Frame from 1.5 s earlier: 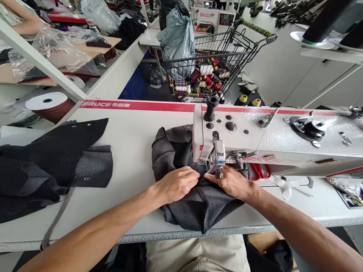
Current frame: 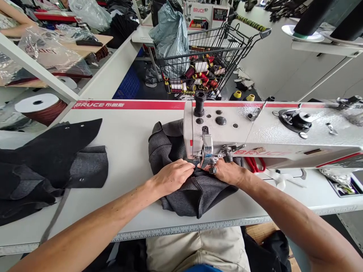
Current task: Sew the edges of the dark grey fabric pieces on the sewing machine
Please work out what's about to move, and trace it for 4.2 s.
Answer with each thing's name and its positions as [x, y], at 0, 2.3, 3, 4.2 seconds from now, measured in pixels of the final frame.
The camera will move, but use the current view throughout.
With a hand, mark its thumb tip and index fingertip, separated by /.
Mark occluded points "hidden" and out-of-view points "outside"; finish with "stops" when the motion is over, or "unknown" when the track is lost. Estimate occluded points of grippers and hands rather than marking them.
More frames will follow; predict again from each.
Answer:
dark grey fabric garment piece: [192, 182] [191, 176] [191, 174] [198, 188]
left hand: [190, 172]/[193, 174] [188, 165]/[189, 169] [187, 163]/[191, 166] [197, 220]/[193, 200]
right hand: [213, 168]/[207, 173] [213, 166]/[210, 171] [214, 165]/[210, 169] [212, 202]/[206, 190]

